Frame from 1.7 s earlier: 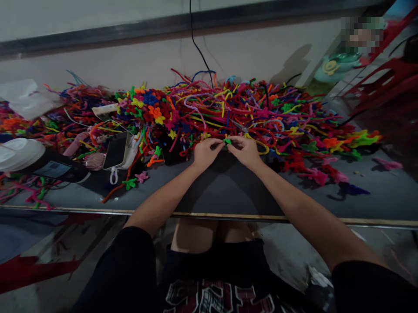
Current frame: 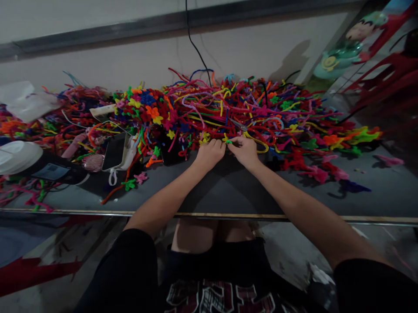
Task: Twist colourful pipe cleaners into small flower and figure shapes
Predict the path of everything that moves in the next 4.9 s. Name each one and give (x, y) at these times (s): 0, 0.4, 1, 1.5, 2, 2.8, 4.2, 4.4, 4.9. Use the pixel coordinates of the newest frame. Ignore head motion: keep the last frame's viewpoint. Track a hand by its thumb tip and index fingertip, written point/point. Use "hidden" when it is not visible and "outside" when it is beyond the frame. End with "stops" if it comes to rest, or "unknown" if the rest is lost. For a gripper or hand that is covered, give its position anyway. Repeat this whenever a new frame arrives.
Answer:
left hand: (221, 147)/(221, 149) (222, 149)/(224, 151) (225, 144)/(225, 145) (224, 143)/(225, 145) (226, 143)/(224, 146) (226, 143)/(224, 142) (225, 144)/(225, 144) (223, 143)/(224, 145) (223, 139)/(224, 138)

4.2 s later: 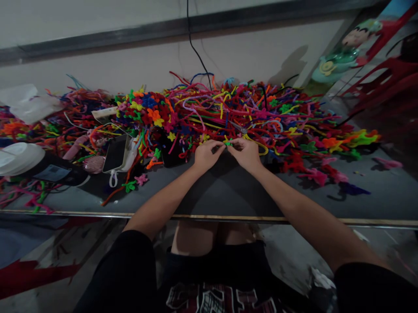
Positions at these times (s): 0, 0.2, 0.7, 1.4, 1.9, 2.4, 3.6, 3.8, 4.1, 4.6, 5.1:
green pipe cleaner: (228, 144) (227, 145) (227, 142) (227, 147) (228, 143) (227, 146) (226, 144) (229, 140) (226, 144) (217, 141) (212, 145)
left hand: (225, 146)/(225, 146) (223, 145)/(224, 147) (223, 141)/(224, 141) (224, 149)/(226, 151) (225, 146)/(226, 144) (222, 145)/(223, 147) (220, 140)/(222, 142) (224, 144)/(225, 143) (226, 148)/(224, 150) (214, 144)/(213, 147) (209, 136)/(207, 135)
right hand: (228, 146)/(226, 144) (227, 147)/(225, 144) (228, 144)/(228, 141) (230, 148)/(224, 145) (229, 146)/(226, 142) (228, 148)/(223, 145) (224, 150)/(225, 153) (226, 147)/(226, 149) (225, 152)/(227, 155) (231, 143)/(230, 144) (229, 145)/(228, 146)

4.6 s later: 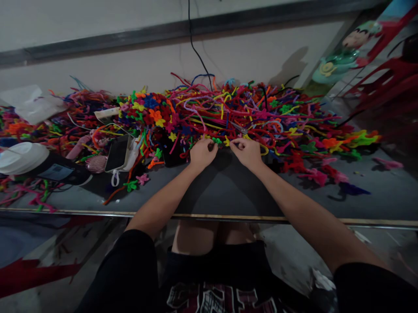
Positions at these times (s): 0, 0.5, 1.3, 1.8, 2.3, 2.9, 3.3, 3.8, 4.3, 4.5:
black pipe cleaner: hidden hidden (210, 78) (214, 54) (226, 110) (232, 0) (283, 117) (250, 151) (226, 144) (226, 143)
left hand: (215, 145)/(214, 147) (210, 136)/(208, 135) (209, 78)/(210, 80) (208, 21)/(208, 33) (208, 87)/(210, 93) (222, 54)/(233, 49) (219, 141)/(218, 146) (214, 154)/(209, 157) (217, 140)/(223, 141) (220, 144)/(223, 141)
right hand: (232, 143)/(231, 145) (229, 145)/(229, 146) (228, 148)/(227, 149) (228, 149)/(227, 149) (227, 150)/(226, 150) (228, 147)/(227, 135) (235, 143)/(233, 139) (225, 154)/(221, 153) (231, 145)/(227, 143) (232, 144)/(228, 142)

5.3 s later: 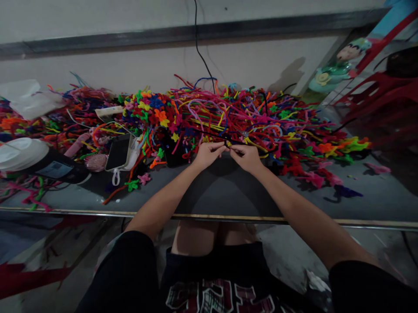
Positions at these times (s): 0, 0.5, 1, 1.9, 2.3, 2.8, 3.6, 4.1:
black pipe cleaner: (227, 143) (228, 147) (228, 153) (224, 158) (228, 155) (228, 153) (227, 152) (226, 148)
left hand: (226, 148)/(229, 146) (224, 151)/(229, 146) (223, 152)/(232, 149) (223, 156)/(221, 162) (227, 157)/(231, 151) (224, 152)/(228, 148) (226, 151)/(220, 158) (226, 147)/(225, 148)
right hand: (231, 150)/(227, 149) (228, 149)/(226, 150) (229, 155)/(229, 156) (226, 160)/(225, 163) (229, 154)/(229, 157) (230, 154)/(229, 158) (227, 157)/(230, 159) (227, 151)/(228, 156)

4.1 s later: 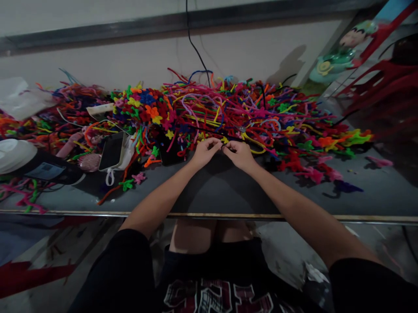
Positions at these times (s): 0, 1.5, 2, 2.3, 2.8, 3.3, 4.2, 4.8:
right hand: (223, 148)/(224, 153) (233, 139)/(227, 136) (227, 143)/(224, 144) (224, 147)/(221, 148) (223, 150)/(222, 150) (223, 151)/(223, 150) (225, 154)/(227, 156) (226, 150)/(226, 149)

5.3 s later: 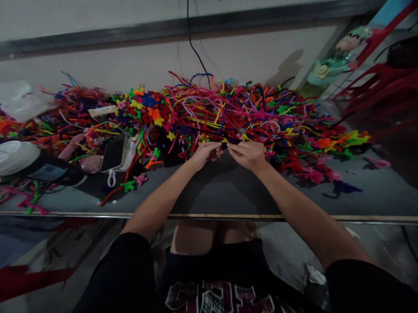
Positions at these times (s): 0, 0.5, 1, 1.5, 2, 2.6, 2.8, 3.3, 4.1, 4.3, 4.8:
left hand: (222, 143)/(223, 148) (223, 146)/(222, 147) (224, 145)/(220, 153) (220, 146)/(221, 144) (220, 146)/(220, 145) (225, 154)/(226, 148) (223, 150)/(225, 142) stops
right hand: (230, 150)/(226, 146) (228, 149)/(225, 147) (225, 150)/(225, 151) (225, 148)/(222, 148) (233, 141)/(230, 140) (229, 144)/(225, 144) (228, 146)/(223, 143) (225, 149)/(223, 148) stops

